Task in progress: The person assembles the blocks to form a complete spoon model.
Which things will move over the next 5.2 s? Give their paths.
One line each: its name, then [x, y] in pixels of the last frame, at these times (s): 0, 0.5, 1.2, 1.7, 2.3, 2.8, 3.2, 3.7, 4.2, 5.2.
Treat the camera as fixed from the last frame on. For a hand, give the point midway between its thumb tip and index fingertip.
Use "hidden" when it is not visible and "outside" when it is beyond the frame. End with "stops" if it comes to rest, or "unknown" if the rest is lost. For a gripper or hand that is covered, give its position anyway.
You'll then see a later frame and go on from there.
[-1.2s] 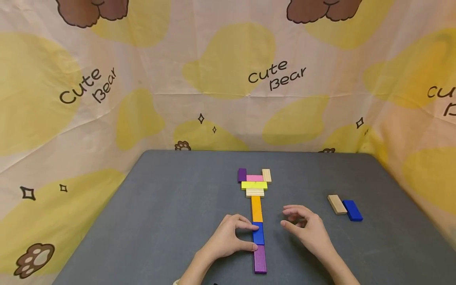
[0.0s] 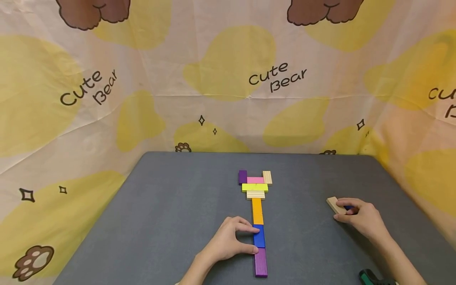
plain wooden block: [337, 207] [335, 208] [333, 210] [322, 204] [275, 183] [262, 172] [257, 172] stops
right hand: [332, 211] [331, 212] [329, 212] [317, 205] [272, 184] [259, 173] [254, 173] [253, 174] [252, 173] [289, 173]

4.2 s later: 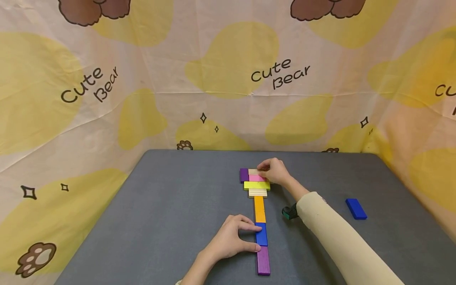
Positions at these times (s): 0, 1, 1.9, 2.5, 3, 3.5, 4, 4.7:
dark blue block: [356, 208] [356, 208] [357, 208] [356, 209] [354, 209] [354, 212] [354, 213] [347, 213]
right hand: [254, 172] [292, 172] [350, 203] [350, 212] [349, 216] [350, 218] [350, 217] [344, 215]

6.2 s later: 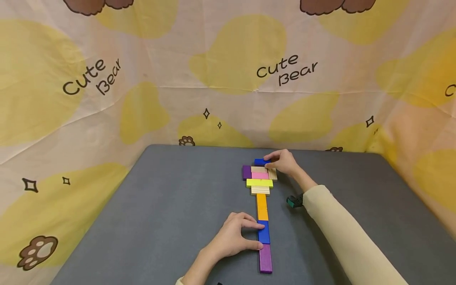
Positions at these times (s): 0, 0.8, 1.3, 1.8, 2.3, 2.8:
left hand: [261, 238] [262, 238] [261, 238] [254, 222] [234, 181] [240, 171]
right hand: [261, 163] [259, 163] [259, 164] [272, 163] [275, 172] [274, 174]

